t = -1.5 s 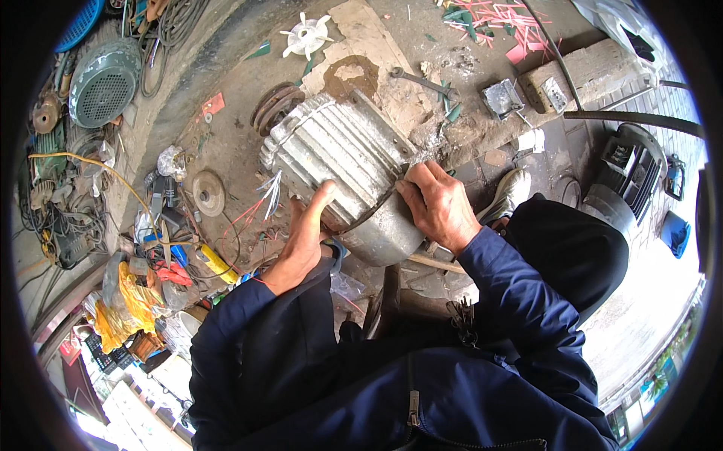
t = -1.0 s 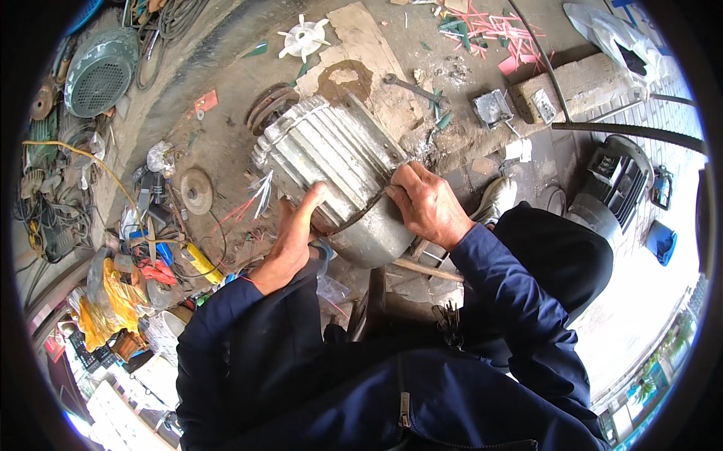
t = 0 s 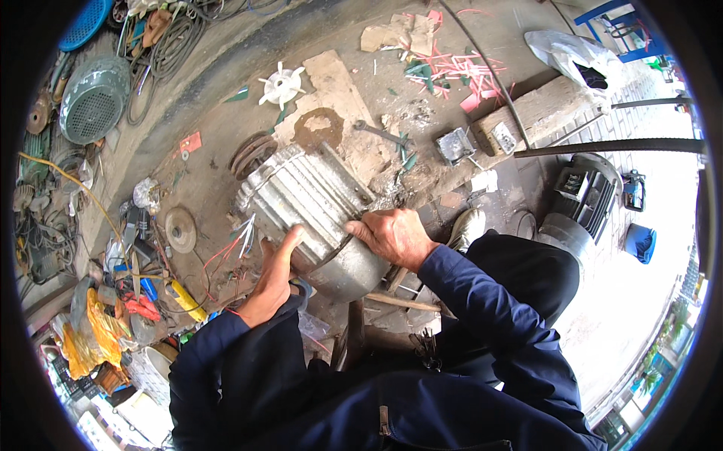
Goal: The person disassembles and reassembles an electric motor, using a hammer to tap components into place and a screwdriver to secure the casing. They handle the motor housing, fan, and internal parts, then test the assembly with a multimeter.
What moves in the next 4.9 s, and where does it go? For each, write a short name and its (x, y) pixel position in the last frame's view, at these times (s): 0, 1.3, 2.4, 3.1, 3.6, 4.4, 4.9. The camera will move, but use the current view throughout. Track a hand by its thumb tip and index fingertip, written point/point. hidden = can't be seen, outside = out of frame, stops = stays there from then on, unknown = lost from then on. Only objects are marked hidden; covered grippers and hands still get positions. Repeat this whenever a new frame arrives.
left hand: (297, 232)/(284, 226) (289, 230)/(290, 230) (290, 231)/(288, 226) (283, 226)/(290, 226) (269, 223)/(281, 223) (265, 216)/(275, 215) (261, 213)/(274, 215)
right hand: (349, 228)/(375, 232) (356, 228)/(371, 221) (355, 230)/(370, 221) (353, 227)/(367, 220) (348, 231)/(355, 219) (332, 224)/(338, 205) (330, 220)/(339, 204)

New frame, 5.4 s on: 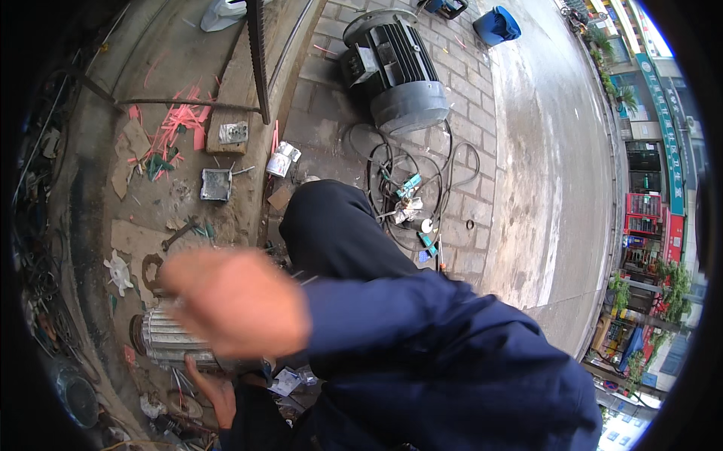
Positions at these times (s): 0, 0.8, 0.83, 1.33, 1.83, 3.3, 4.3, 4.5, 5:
silver ribbed electric motor: (179, 336) (193, 325) (192, 324) (191, 310) (199, 303) (189, 318) (195, 297) (197, 298) (202, 302)
long screwdriver with orange and black handle: (441, 265) hidden hidden hidden hidden hidden (264, 142) (273, 155) (270, 177)
left hand: (184, 358)/(196, 343) (190, 339)/(206, 332) (191, 338)/(207, 332) (196, 320)/(196, 322) (186, 335)/(196, 328) (188, 348)/(198, 350) (210, 313)/(209, 314) (211, 315)/(209, 312) (210, 322)/(206, 318)
right hand: (207, 309)/(203, 283) (180, 335)/(169, 303) (180, 334)/(170, 303) (175, 297)/(180, 270) (171, 254)/(181, 239) (436, 265)/(433, 265) (256, 151)/(234, 136) (249, 129)/(252, 118) (259, 131)/(272, 133)

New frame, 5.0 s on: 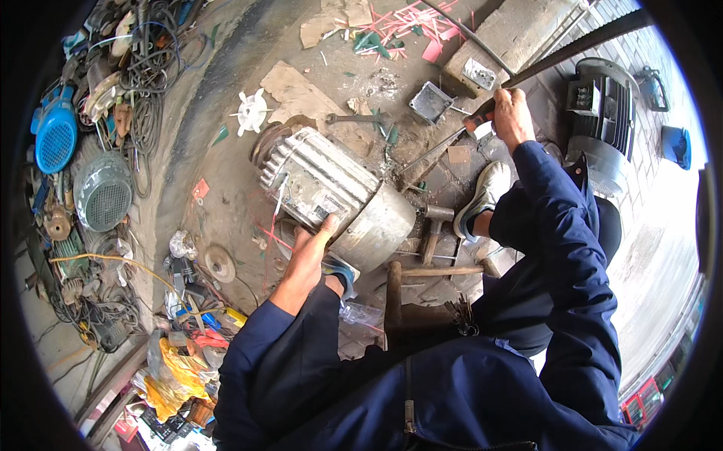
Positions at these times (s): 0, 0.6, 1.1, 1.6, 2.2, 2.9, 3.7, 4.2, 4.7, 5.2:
long screwdriver with orange and black handle: (463, 130) (448, 137) (446, 137) (445, 137) (444, 136) (436, 133) stops
right hand: (497, 90)/(501, 99) (476, 99)/(484, 106) (476, 99)/(481, 107) (473, 99)/(477, 105) (466, 100)/(465, 106) (450, 105)/(453, 104) (443, 103)/(455, 103) (447, 105)/(456, 106) stops

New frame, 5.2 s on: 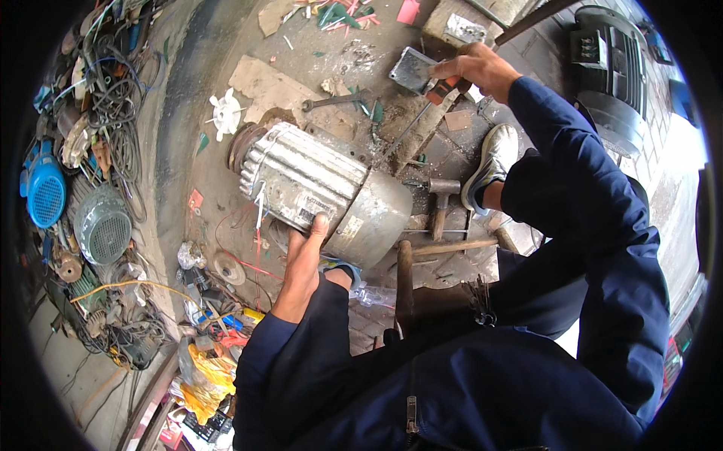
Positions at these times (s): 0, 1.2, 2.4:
long screwdriver with orange and black handle: (429, 103) (310, 298) (300, 287)
left hand: (317, 216)/(313, 205) (349, 233)/(322, 226) (354, 230)/(330, 221)
right hand: (435, 73)/(446, 71) (337, 310)/(309, 313) (303, 297)/(288, 290)

